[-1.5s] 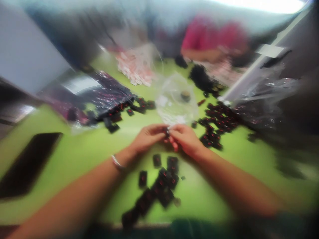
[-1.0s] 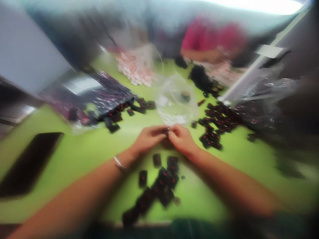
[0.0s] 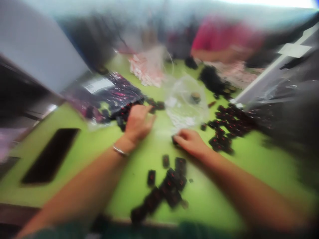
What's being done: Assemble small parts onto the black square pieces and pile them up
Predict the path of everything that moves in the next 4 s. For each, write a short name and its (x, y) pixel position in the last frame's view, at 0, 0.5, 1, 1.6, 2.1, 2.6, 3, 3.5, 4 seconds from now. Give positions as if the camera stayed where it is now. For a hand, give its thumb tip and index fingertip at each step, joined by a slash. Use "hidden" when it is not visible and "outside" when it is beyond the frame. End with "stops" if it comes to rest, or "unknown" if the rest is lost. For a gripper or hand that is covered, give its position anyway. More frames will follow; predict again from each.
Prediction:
black square piece: (174, 140) (175, 153) stops
black square piece: hidden (154, 119) (162, 125) (167, 126) (165, 122) (172, 130) (173, 131) (174, 134) (166, 124)
left hand: (155, 118)/(154, 109) (153, 122)/(158, 119) (162, 124)/(164, 121) (166, 130)/(171, 122) (168, 125)/(167, 115) (174, 132)/(176, 125) (175, 134)/(177, 127) (173, 138)/(176, 131) (168, 124)/(167, 117)
right hand: (174, 138)/(177, 143) (184, 130)/(183, 133) (176, 134)/(176, 137) (184, 127)/(182, 129) (175, 134)/(176, 137) (179, 131)/(179, 134) (178, 132)/(178, 135) (174, 135)/(180, 134) (186, 131)/(183, 132)

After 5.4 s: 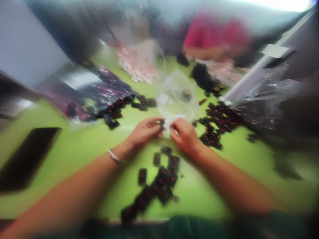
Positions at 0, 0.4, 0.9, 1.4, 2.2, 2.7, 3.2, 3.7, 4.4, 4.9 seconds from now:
black square piece: (162, 125) (167, 130) (165, 130) (163, 127) (167, 131) stops
left hand: (163, 127)/(165, 120) (167, 132)/(170, 125) (165, 131)/(166, 124) (165, 129)/(165, 122) (167, 134)/(167, 127) stops
right hand: (173, 129)/(171, 131) (173, 130)/(170, 133) (170, 134)/(164, 131) (175, 129)/(171, 122) (170, 131)/(173, 135) (170, 130)/(172, 133) (169, 131)/(171, 134) (169, 132)/(172, 133) (169, 131)/(172, 133) (169, 129)/(172, 133)

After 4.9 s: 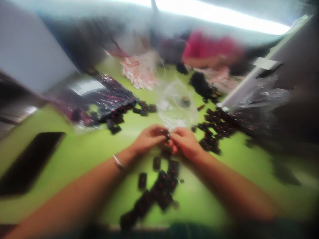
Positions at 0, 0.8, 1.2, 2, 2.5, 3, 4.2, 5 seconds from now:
black square piece: (167, 135) (164, 155) (176, 154) stops
black square piece: hidden hidden hidden (152, 137) (159, 133) (165, 138) (166, 132) (156, 127)
left hand: (167, 138)/(168, 131) (135, 123)/(125, 122) (139, 132)/(134, 131) (152, 129)/(154, 127) (158, 138)/(163, 132) (168, 136)/(171, 133) (167, 134)/(169, 128) (159, 124)/(159, 120)
right hand: (169, 134)/(172, 138) (169, 151)/(177, 154) (177, 133)/(176, 136) (171, 136)/(173, 137) (174, 134)/(173, 136) (169, 135)/(169, 139) (167, 134)/(170, 131) (175, 134)/(172, 135)

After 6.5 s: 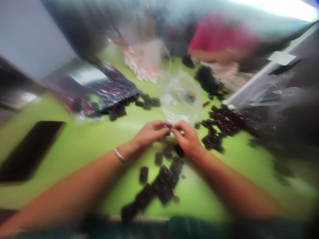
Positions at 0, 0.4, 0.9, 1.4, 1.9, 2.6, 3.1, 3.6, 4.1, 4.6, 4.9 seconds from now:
pile of black and red square pieces: (160, 183) (160, 183) (160, 183) (160, 183) (160, 183) (160, 183) (160, 183) (160, 183) (160, 183) (161, 178) (164, 175)
left hand: (171, 130)/(173, 126) (171, 133)/(174, 127) (170, 132)/(171, 123) (171, 135)/(171, 128) (172, 133)/(171, 126) (172, 135)/(172, 129) (172, 137)/(171, 129) (172, 135)/(171, 127) (172, 136)/(171, 129) (154, 156)/(164, 150) (158, 148)/(165, 146)
right hand: (174, 130)/(173, 133) (170, 130)/(175, 132) (173, 127)/(176, 132) (172, 133)/(176, 135) (173, 128)/(176, 133) (173, 132)/(176, 135) (174, 133)/(176, 135) (173, 130)/(176, 134) (174, 132)/(176, 135) (133, 233)/(123, 201) (127, 210)/(119, 185)

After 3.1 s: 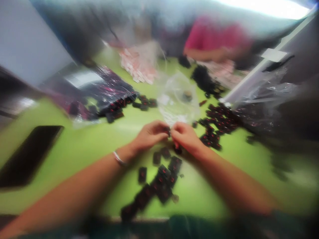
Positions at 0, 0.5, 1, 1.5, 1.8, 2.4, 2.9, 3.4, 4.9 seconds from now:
pile of black and red square pieces: (159, 183) (159, 183) (159, 183) (159, 178) (162, 174) (190, 144) (224, 130) (219, 118) (233, 133)
left hand: (169, 137)/(169, 129) (169, 134)/(168, 127) (169, 136)/(168, 129) (152, 157)/(162, 150) (156, 148)/(163, 146) (163, 126)/(170, 125) (138, 108)/(141, 107) (154, 107)/(153, 100) (159, 117)/(161, 113)
right hand: (171, 133)/(174, 134) (170, 130)/(173, 134) (171, 131)/(173, 135) (131, 233)/(122, 202) (126, 211)/(118, 187) (184, 156)/(179, 148) (216, 131)/(216, 122) (202, 125)/(200, 121) (179, 130)/(176, 132)

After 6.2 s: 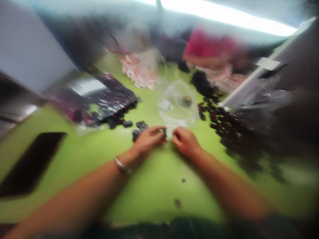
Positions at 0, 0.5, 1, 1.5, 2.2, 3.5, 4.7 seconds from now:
right hand: (176, 136)/(175, 138) (174, 134)/(173, 137) (174, 134)/(173, 136) (173, 136)/(170, 138) (172, 138)/(166, 136) (180, 131)/(175, 125) (173, 134)/(172, 136)

